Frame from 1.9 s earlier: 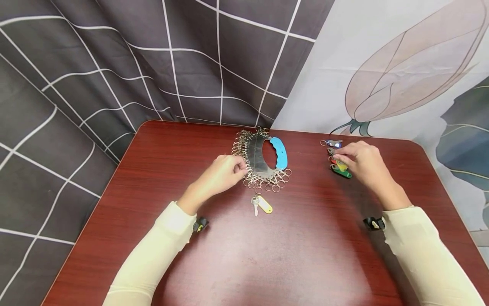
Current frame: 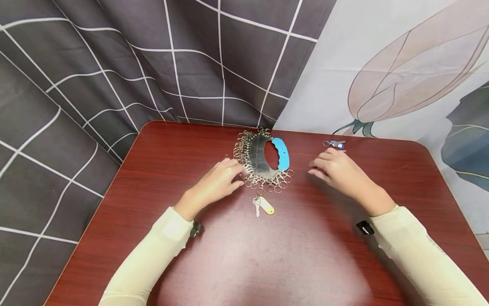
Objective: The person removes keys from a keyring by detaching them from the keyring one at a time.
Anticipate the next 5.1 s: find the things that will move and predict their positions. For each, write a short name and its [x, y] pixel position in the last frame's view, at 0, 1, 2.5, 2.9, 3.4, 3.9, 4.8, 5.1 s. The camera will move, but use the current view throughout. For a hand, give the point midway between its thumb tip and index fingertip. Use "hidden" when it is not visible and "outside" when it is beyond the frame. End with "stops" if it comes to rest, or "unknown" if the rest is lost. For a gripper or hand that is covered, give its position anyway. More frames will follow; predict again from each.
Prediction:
key with yellow tag: [264, 206] [263, 209] [269, 196] [267, 185] [267, 182] [268, 182] stops
left hand: [247, 181] [256, 188] [264, 186] [265, 175] [267, 175] stops
right hand: [313, 169] [262, 198] [271, 183] [272, 172] stops

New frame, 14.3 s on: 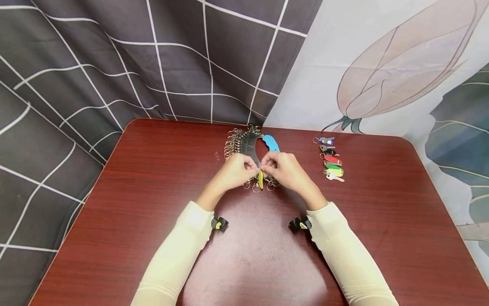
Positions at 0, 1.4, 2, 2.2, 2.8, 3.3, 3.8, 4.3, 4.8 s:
key with yellow tag: [261, 179] [259, 178] [260, 179] [261, 179] [260, 178] [260, 178] [261, 178] [260, 177] [263, 169]
left hand: [260, 171] [261, 174] [260, 175] [260, 176] [260, 175] [260, 174] [260, 175] [260, 177] [262, 181]
right hand: [265, 168] [265, 168] [265, 168] [266, 168] [264, 168] [264, 168] [263, 169] [265, 167] [271, 159]

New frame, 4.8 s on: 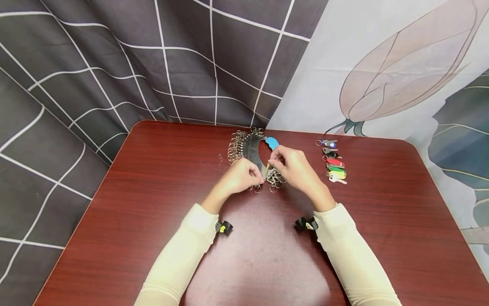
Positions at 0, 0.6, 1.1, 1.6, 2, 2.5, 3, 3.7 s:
key with yellow tag: [267, 171] [272, 165] [276, 161] [301, 156] [322, 162] [339, 176] [338, 184] [327, 192]
left hand: [265, 183] [264, 184] [258, 170] [250, 165] [243, 166] [232, 171] [232, 173] [231, 177]
right hand: [274, 161] [279, 157] [285, 153] [312, 148] [334, 155] [351, 170] [343, 181] [327, 182]

